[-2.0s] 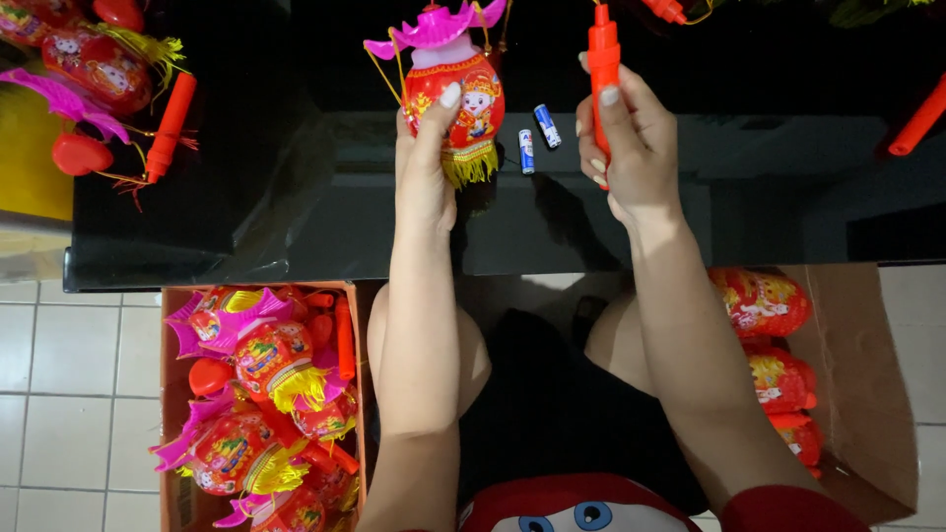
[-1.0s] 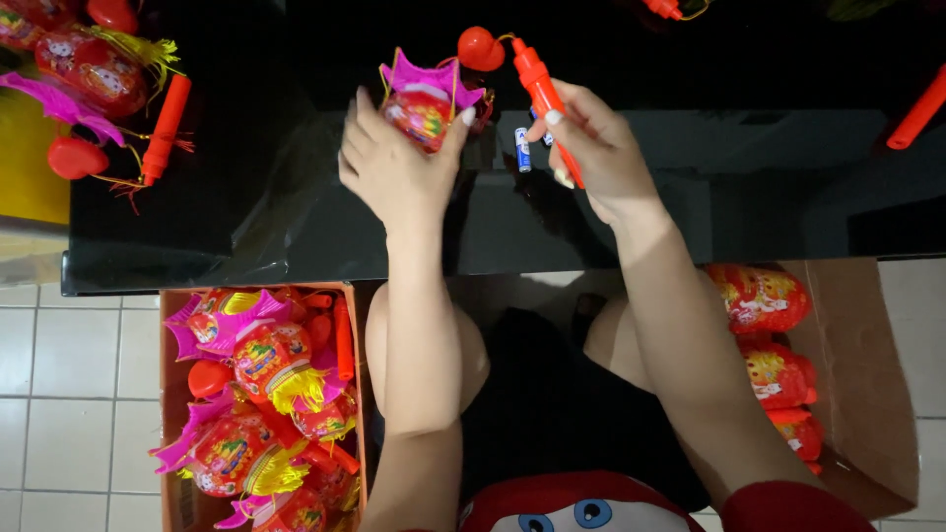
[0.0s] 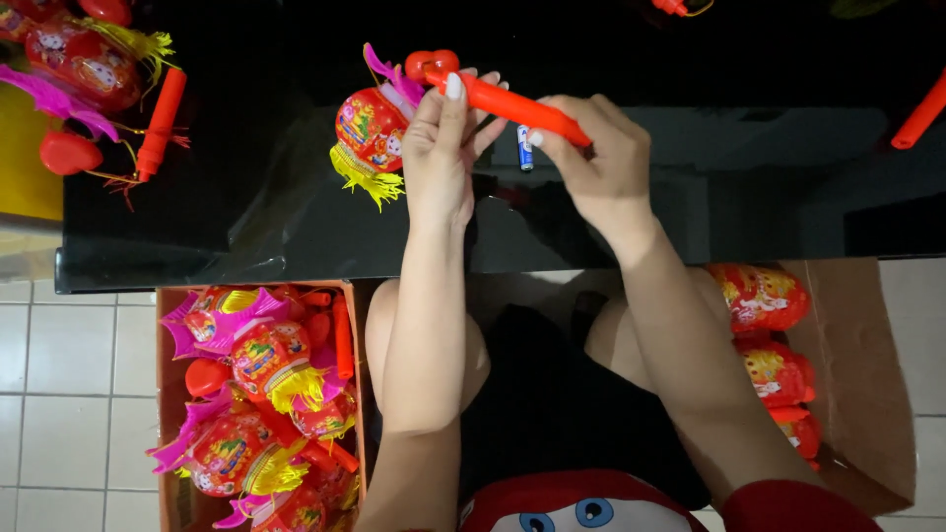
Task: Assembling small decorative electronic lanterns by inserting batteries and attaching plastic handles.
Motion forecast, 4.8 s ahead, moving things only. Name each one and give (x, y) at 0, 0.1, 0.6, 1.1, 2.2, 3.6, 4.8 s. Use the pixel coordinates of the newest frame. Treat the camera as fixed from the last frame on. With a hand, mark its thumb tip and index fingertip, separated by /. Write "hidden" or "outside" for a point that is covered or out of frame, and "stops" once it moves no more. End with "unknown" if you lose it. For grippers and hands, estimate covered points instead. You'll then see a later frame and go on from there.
red plastic tube handle: (517, 108) (507, 106) (512, 107) (505, 110) (520, 99) (507, 169) (510, 169)
blue and white battery: (525, 148) (525, 148) (525, 148) (525, 148) (525, 148) (554, 97) hidden
blue and white battery: (548, 126) (548, 126) (548, 126) (548, 126) (548, 126) (548, 126) (585, 82)
left hand: (456, 91)/(474, 74) (443, 88)/(464, 67) (439, 90)/(460, 71) (445, 89)/(463, 73) (467, 90)/(490, 64) (502, 130)/(508, 172) (501, 122)/(527, 186)
right hand: (536, 131)/(540, 106) (569, 111)/(544, 117) (581, 114)/(557, 131) (559, 123)/(545, 140) (533, 131)/(538, 95) (552, 99)/(564, 78) (562, 94)/(581, 55)

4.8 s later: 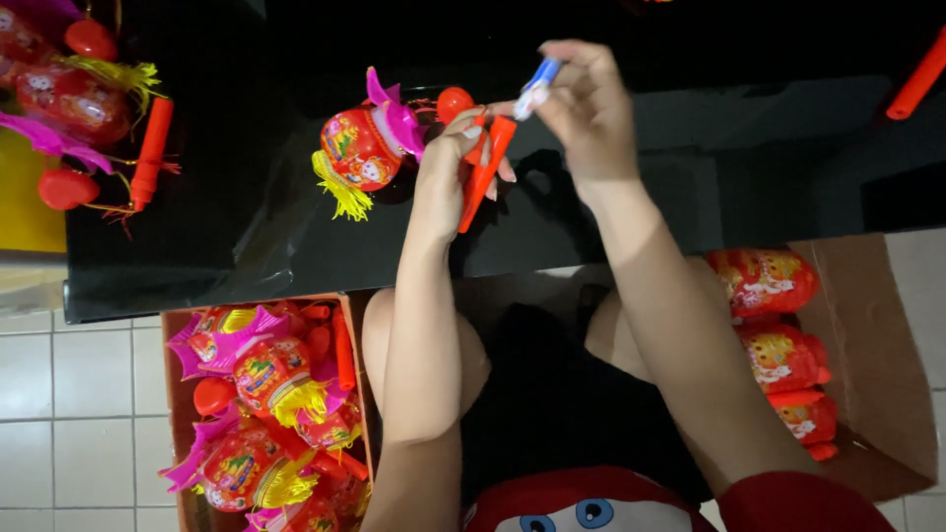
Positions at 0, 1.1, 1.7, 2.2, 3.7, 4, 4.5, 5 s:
red lantern with pink roof and yellow tassel: (362, 148) (362, 148) (362, 148) (362, 148) (362, 148) (362, 148) (362, 148) (446, 173)
red plastic tube handle: (486, 174) (461, 129) (449, 138) (452, 132) (476, 155) (476, 147) (494, 145) (542, 111)
blue and white battery: (538, 87) (437, 59) (399, 100) hidden hidden hidden hidden hidden
left hand: (473, 128)/(505, 189) (433, 105)/(462, 106) (374, 99)/(405, 71) (386, 99)/(412, 77) (405, 110)/(418, 76) (422, 117)/(434, 78) (455, 115)/(463, 81) (410, 145)/(393, 81)
right hand: (534, 94)/(550, 54) (473, 167)/(475, 113) (480, 173)/(461, 142) (492, 164)/(481, 127) (502, 162)/(480, 173) (502, 156)/(485, 146) (493, 159)/(489, 131) (539, 140)/(531, 126)

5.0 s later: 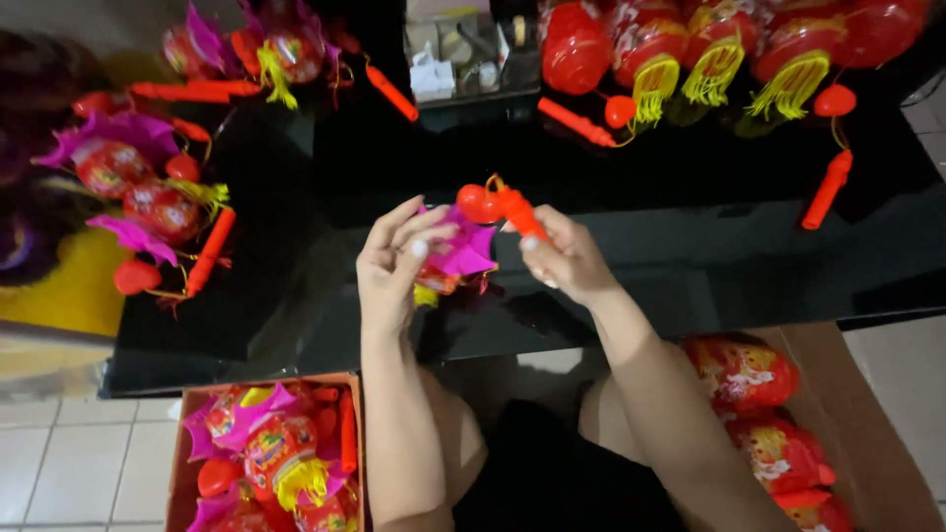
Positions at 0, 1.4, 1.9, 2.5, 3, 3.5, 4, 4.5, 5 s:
red lantern with pink roof and yellow tassel: (451, 254) (503, 213) (487, 222) (477, 218) (491, 225) (538, 189) (532, 194) (553, 186) (557, 203)
red plastic tube handle: (525, 220) (604, 182) (568, 193) (552, 205) (545, 207) (586, 204) (578, 207) (588, 216) hidden
left hand: (425, 241)/(414, 198) (514, 215)/(475, 185) (485, 217)/(474, 210) (478, 221)/(454, 200) (481, 222)/(476, 189) (536, 258)/(536, 248) (535, 243)/(535, 230) (530, 257)/(505, 214) (459, 219)/(424, 187)
right hand: (523, 241)/(517, 231) (616, 185)/(586, 213) (575, 190)/(561, 229) (533, 221)/(550, 222) (508, 253)/(513, 207) (554, 215)/(552, 208) (537, 221)/(543, 218) (580, 212)/(567, 219) (564, 235)/(557, 214)

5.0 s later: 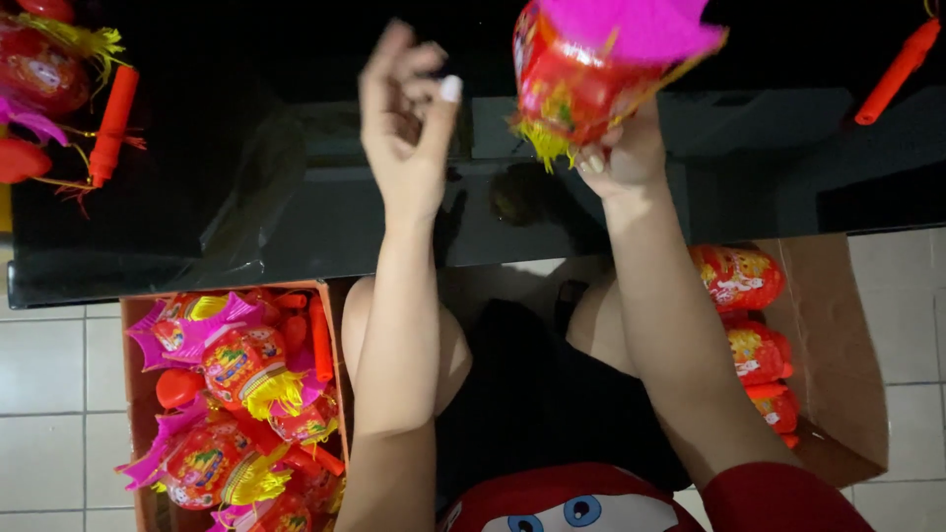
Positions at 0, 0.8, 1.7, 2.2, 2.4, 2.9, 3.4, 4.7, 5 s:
red lantern with pink roof and yellow tassel: (591, 71) (575, 125) (441, 98) (399, 86) (390, 91) stops
red plastic tube handle: hidden hidden (563, 64) (532, 103) (523, 130) (527, 133) (519, 133) (502, 99) (488, 103)
left hand: (449, 90)/(399, 37) (408, 108)/(367, 18) (463, 111)/(421, 78) (478, 100)/(449, 74) (494, 93)/(509, 64) (501, 106)/(513, 77) (504, 102)/(507, 73) (424, 77)/(447, 57) (410, 80)/(435, 57)
right hand: (591, 119)/(581, 89) (561, 141)/(572, 75) (564, 72)/(534, 55) (533, 88)/(517, 122) (513, 113)/(511, 145) (519, 109)/(513, 149) (516, 99)/(509, 153) (535, 108)/(533, 106) (513, 133)/(526, 108)

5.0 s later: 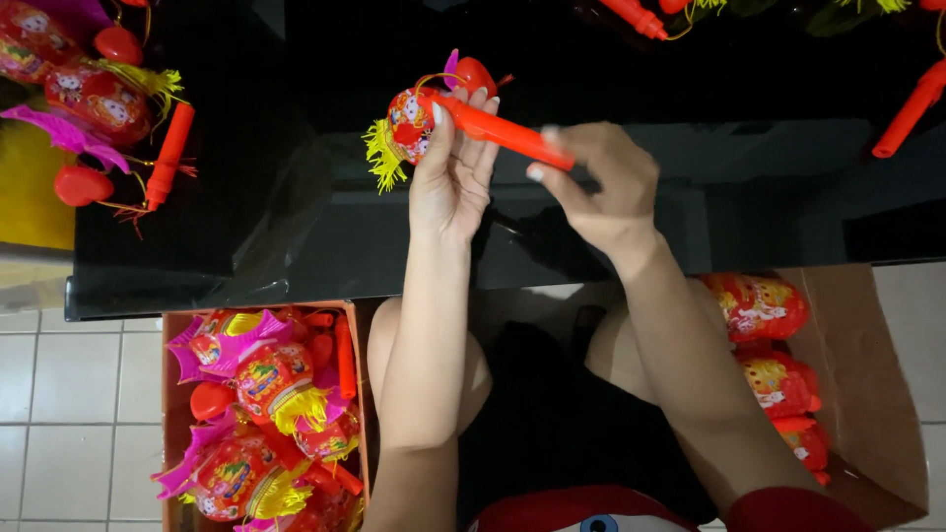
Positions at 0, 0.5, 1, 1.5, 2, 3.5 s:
red plastic tube handle: (511, 136) (506, 142) (514, 143) (497, 223) (472, 104) (562, 155)
blue and white battery: hidden hidden hidden (448, 176) (473, 190) (549, 180)
blue and white battery: hidden hidden hidden (443, 144) hidden (532, 130)
left hand: (440, 115)/(463, 94) (448, 114)/(474, 93) (440, 114)/(474, 93) (418, 121)/(450, 96) (448, 113)/(507, 97) (479, 113)/(496, 97)
right hand: (535, 163)/(548, 142) (530, 165)/(534, 153) (530, 166)/(536, 144) (500, 232)/(496, 231) (455, 51)/(466, 50) (542, 145)/(546, 147)

